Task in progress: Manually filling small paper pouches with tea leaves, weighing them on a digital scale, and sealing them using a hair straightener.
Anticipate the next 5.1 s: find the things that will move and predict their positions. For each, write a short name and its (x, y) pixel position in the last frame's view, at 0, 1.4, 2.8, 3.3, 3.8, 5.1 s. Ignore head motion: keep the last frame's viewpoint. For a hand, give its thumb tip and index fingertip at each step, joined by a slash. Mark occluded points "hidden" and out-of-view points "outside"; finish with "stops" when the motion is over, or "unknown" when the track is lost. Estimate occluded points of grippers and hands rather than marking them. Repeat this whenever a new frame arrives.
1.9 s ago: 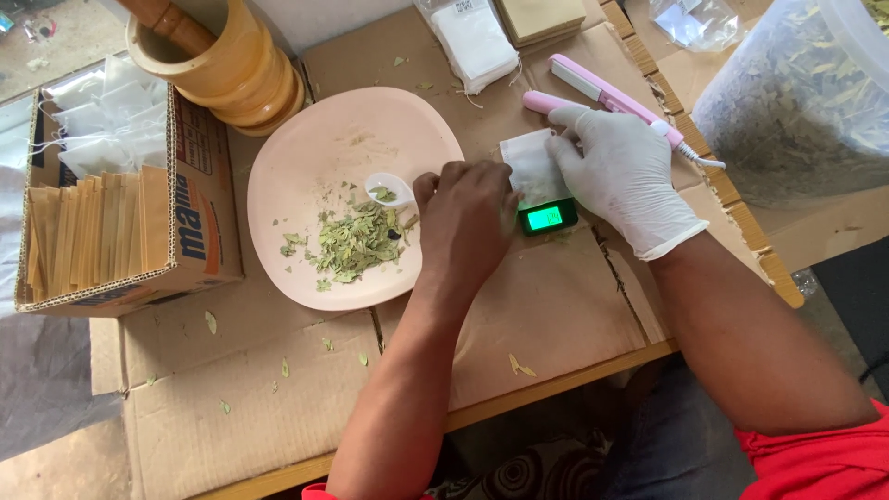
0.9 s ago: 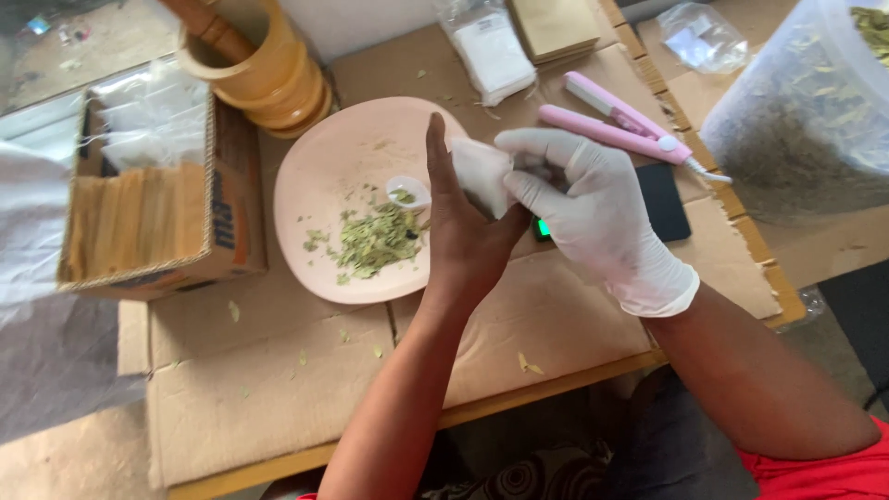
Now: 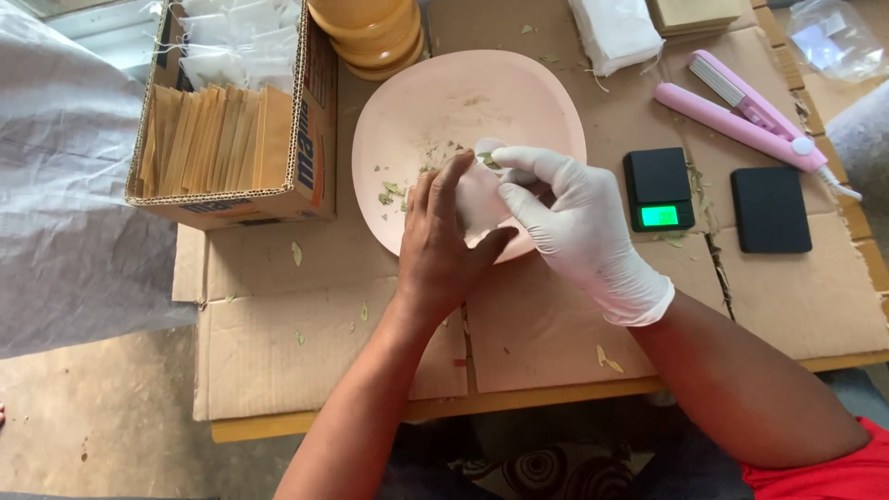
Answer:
small white paper tea pouch: (479, 203) (457, 201) (452, 206) (451, 205) (431, 189) (514, 263)
white plastic spoon: (490, 150) (511, 170) (520, 161) (523, 161) (538, 157) (534, 174)
left hand: (507, 234)/(467, 153) (437, 191)/(444, 194) (433, 194)/(443, 198) (432, 194)/(445, 195) (405, 182)/(421, 178) (497, 264)/(495, 218)
right hand: (504, 188)/(489, 160) (547, 187)/(536, 169) (588, 144)/(536, 143) (579, 147)/(539, 148) (570, 150)/(557, 154) (536, 256)/(520, 250)

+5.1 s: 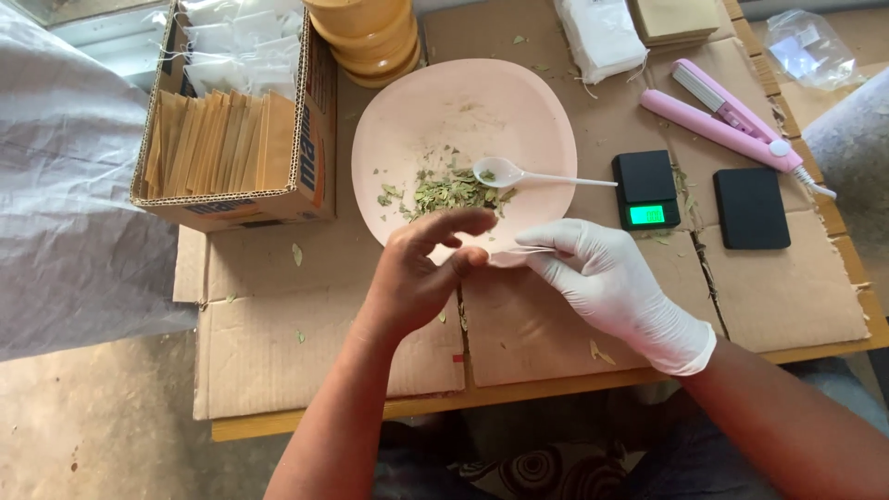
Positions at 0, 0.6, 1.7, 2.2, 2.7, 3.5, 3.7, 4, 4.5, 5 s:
small white paper tea pouch: (508, 258) (579, 216) (667, 155) (668, 155) (668, 155) (668, 155) (668, 155) (668, 155) (651, 159) (676, 150)
left hand: (493, 257)/(490, 214) (525, 263)/(522, 225) (473, 222)/(468, 201) (474, 219)/(469, 201) (472, 220)/(469, 201) (473, 222)/(471, 204) (474, 222)/(472, 203) (473, 223)/(471, 203) (474, 224)/(471, 205) (485, 220)/(483, 202)
right hand: (529, 252)/(514, 246) (606, 199)/(595, 198) (690, 137)/(663, 119) (719, 117)/(686, 97) (737, 86)/(720, 59) (733, 78)/(712, 62) (738, 91)/(718, 62) (721, 121)/(671, 90) (675, 131)/(651, 117) (722, 119)/(671, 92)

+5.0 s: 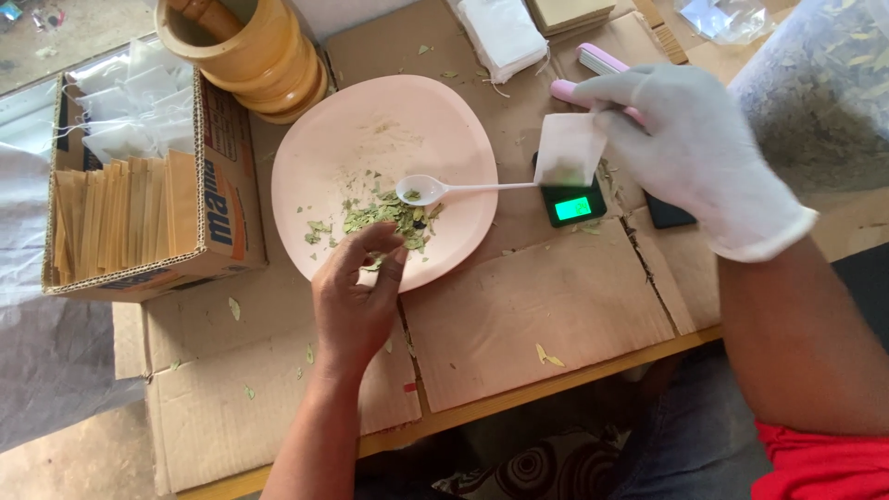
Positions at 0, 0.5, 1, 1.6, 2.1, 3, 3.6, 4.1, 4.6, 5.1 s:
small white paper tea pouch: (569, 149) (440, 256) (385, 249) (369, 245) (387, 245) (402, 250) (383, 233) (425, 253) (446, 296) (439, 292)
white plastic spoon: (450, 189) (450, 189) (450, 189) (449, 192) (449, 181) (434, 203) (451, 194) (448, 206) stops
left hand: (399, 249)/(394, 230) (463, 282)/(425, 230) (384, 259)/(372, 241) (364, 249)/(368, 257) (382, 249)/(374, 279) (392, 252)/(397, 274) (370, 244)/(392, 255) (421, 267)/(433, 258) (422, 307)/(424, 253) (438, 304)/(433, 283)
right hand: (608, 110)/(558, 89) (460, 235)/(440, 220) (498, 191)/(477, 165) (459, 234)/(468, 206) (493, 191)/(473, 207) (503, 203)/(460, 213) (482, 206)/(468, 204) (432, 245)/(424, 248) (451, 287)/(437, 285) (452, 287)/(433, 287)

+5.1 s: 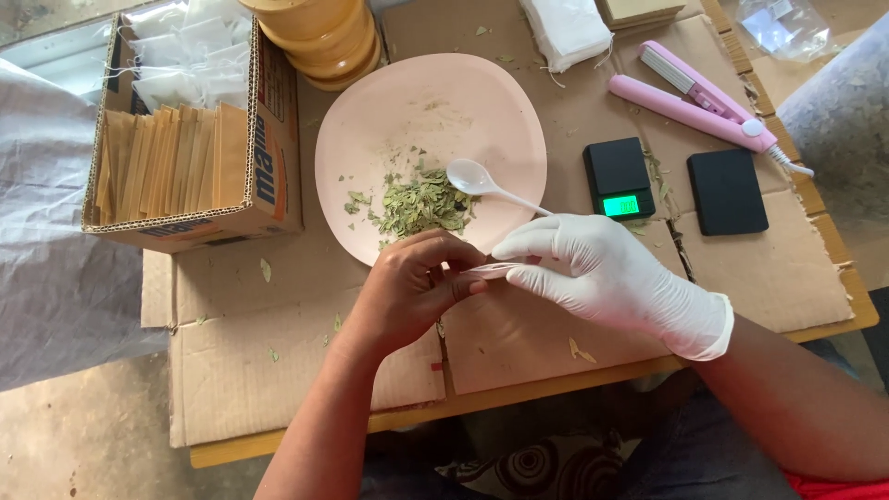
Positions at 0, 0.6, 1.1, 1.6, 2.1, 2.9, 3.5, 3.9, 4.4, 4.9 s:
small white paper tea pouch: (488, 272) (524, 244) (633, 147) (623, 153) (622, 155) (622, 155) (622, 155) (622, 155) (621, 156) (629, 116)
left hand: (488, 284)/(484, 262) (482, 271)/(480, 261) (472, 258)/(471, 253) stops
right hand: (507, 267)/(488, 265) (531, 231)/(517, 229) (651, 121)/(641, 136) (655, 125)/(624, 85) (676, 123)/(646, 107) (677, 117)/(647, 105) (678, 126)/(646, 112) (663, 131)/(641, 109) (644, 117)/(622, 107) (673, 94)/(647, 81)

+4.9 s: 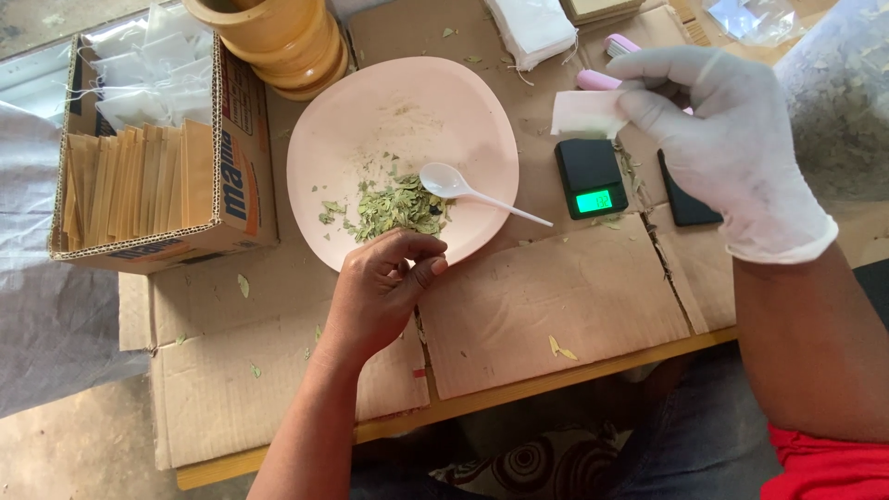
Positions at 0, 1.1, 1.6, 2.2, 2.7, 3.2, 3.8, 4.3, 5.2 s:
small white paper tea pouch: (588, 114) (404, 236) (374, 218) (362, 201) (359, 187) (380, 180) (381, 182) (393, 197) (396, 198)
pink hair straightener: (618, 72) (618, 72) (636, 88) (633, 86) (631, 85) (520, 107) (386, 157) (370, 160) (375, 162)
left hand: (443, 260)/(443, 257) (393, 230)/(395, 223) (363, 215)/(364, 210) (349, 201)/(348, 194) (347, 184)/(345, 176) (367, 176)/(370, 182) (370, 184)/(369, 171) (370, 180)/(379, 173) (375, 181)/(382, 182)
right hand: (628, 91)/(602, 79) (587, 116)/(570, 91) (630, 103)/(649, 75) (631, 108)/(663, 89) (629, 107)/(659, 89) (555, 134)/(523, 92) (420, 191)/(401, 137) stops

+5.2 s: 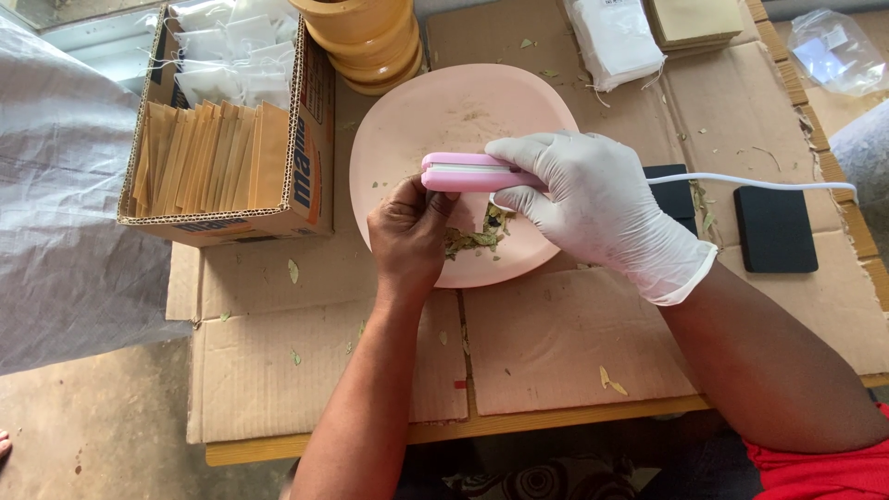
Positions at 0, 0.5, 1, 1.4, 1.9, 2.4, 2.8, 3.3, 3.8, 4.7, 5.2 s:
left hand: (449, 183)/(454, 185) (452, 185)/(453, 180) (453, 184)/(455, 183) (453, 185)/(455, 183) (454, 186)/(454, 183) (457, 188)/(456, 184) (465, 190)/(457, 167) (463, 195)/(452, 165) (464, 195)/(453, 166) (467, 195)/(450, 160) (468, 196)/(449, 160)
right hand: (501, 198)/(492, 147) (501, 196)/(491, 148) (501, 197)/(493, 148) (502, 197)/(491, 147) (503, 198)/(492, 149) (502, 196)/(497, 149) (506, 200)/(501, 150) (508, 201)/(503, 160) (510, 199)/(511, 162) stops

